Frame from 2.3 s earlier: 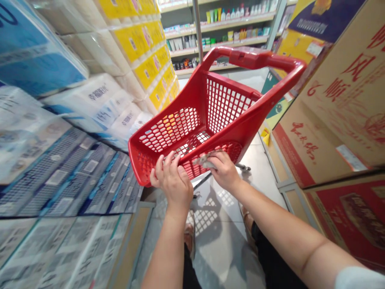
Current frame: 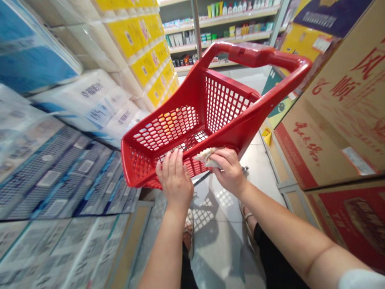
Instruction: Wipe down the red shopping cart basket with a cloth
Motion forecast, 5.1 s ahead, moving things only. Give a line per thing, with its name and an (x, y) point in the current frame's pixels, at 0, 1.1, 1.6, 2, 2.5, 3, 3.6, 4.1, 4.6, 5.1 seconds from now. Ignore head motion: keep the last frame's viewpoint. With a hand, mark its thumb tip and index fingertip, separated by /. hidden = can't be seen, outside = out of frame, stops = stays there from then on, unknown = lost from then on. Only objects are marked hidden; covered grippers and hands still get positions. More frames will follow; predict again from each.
red shopping cart: (200, 124) (199, 125) (198, 124) (197, 124) (198, 125) (195, 126) (193, 125) (191, 125) stops
off-white cleaning cloth: (206, 157) (201, 169) (202, 168) (208, 168) (216, 157) (218, 151) (208, 152) (212, 157) (205, 169) (205, 156)
right hand: (214, 164)/(206, 158) (207, 170)/(199, 167) (209, 171)/(202, 167) (216, 168)/(207, 165) (223, 162)/(215, 157) (224, 160)/(217, 153) (217, 160)/(209, 152) (217, 162)/(211, 154) (210, 170)/(204, 168) (212, 163)/(204, 159)

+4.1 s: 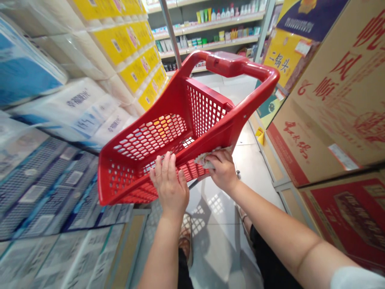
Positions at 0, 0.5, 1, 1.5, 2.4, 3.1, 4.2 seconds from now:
off-white cleaning cloth: (205, 161) (198, 173) (196, 160) (197, 158) (198, 167) (195, 171) (210, 155)
right hand: (210, 166)/(203, 158) (204, 174)/(197, 172) (203, 167)/(196, 163) (205, 165)/(196, 159) (201, 174)/(194, 170) (202, 171)/(194, 167) (217, 159)/(207, 151)

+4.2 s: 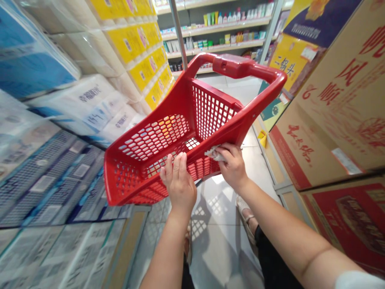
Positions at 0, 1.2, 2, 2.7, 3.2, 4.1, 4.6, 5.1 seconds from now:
red shopping cart: (185, 131) hidden (184, 136) (174, 146) (176, 145) (189, 141) (186, 144) (182, 143)
off-white cleaning cloth: (215, 153) (203, 174) (215, 158) (222, 142) (224, 141) (218, 162) (219, 163) (225, 157)
right hand: (222, 158)/(213, 150) (208, 175)/(203, 174) (222, 162)/(215, 154) (230, 150)/(218, 138) (225, 147)/(215, 137) (225, 163)/(214, 161) (226, 165)/(215, 158) (225, 163)/(217, 157)

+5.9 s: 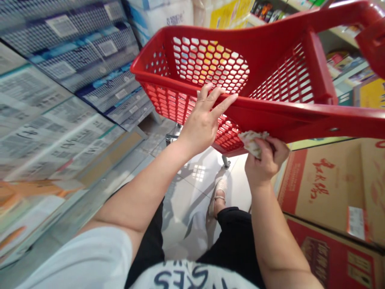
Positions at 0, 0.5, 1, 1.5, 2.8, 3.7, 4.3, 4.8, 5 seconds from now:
red shopping cart: (238, 92) (237, 93) (234, 92) (235, 89) (231, 88) (233, 90) (232, 90) (234, 89) (235, 88)
off-white cleaning cloth: (253, 142) (245, 143) (238, 145) (236, 145) (221, 148) (228, 141) (225, 143) (226, 147) (229, 146)
left hand: (220, 115)/(239, 98) (219, 114)/(239, 98) (217, 115)/(240, 97) (214, 117)/(238, 97) stops
right hand: (249, 147)/(248, 140) (247, 148)/(247, 140) (245, 147)/(245, 144) (239, 148)/(239, 143) (228, 151)/(226, 146) (229, 146)/(225, 139) (230, 146)/(223, 139) (231, 152)/(226, 146) (231, 153)/(226, 147)

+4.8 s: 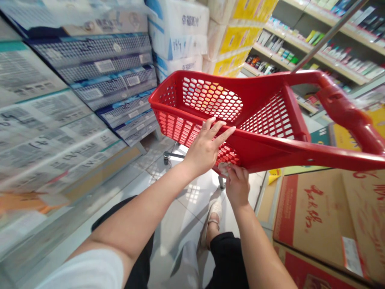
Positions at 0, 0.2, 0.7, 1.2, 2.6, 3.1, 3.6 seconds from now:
red shopping cart: (235, 122) (236, 122) (235, 123) (234, 123) (242, 127) (256, 132) (270, 137)
off-white cleaning cloth: (226, 169) (228, 168) (227, 169) (229, 174) (329, 190) (335, 207) (286, 190)
left hand: (217, 144)/(236, 129) (217, 144)/(236, 129) (217, 143)/(237, 129) (217, 143)/(236, 129) (211, 143)/(232, 130) (216, 142)/(233, 121) (243, 157)/(255, 140)
right hand: (230, 174)/(225, 167) (230, 174)/(225, 168) (233, 175)/(226, 169) (238, 177)/(231, 172) (354, 182)/(355, 166) (364, 213)/(343, 207) (275, 179)/(289, 176)

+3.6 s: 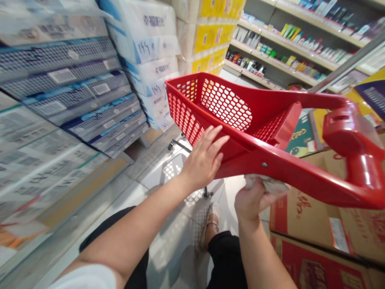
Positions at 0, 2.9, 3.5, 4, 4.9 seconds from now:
red shopping cart: (245, 132) (230, 129) (231, 130) (235, 130) (241, 128)
off-white cleaning cloth: (266, 184) (213, 158) (216, 164) (219, 154) (217, 153)
left hand: (221, 156)/(230, 137) (211, 164)/(214, 144) (216, 167)/(221, 149) (217, 167)/(221, 148) (221, 172)/(224, 154)
right hand: (255, 174)/(269, 169) (353, 199)/(354, 127) (382, 205)/(371, 131) (245, 163)/(293, 148) (223, 178)/(229, 163)

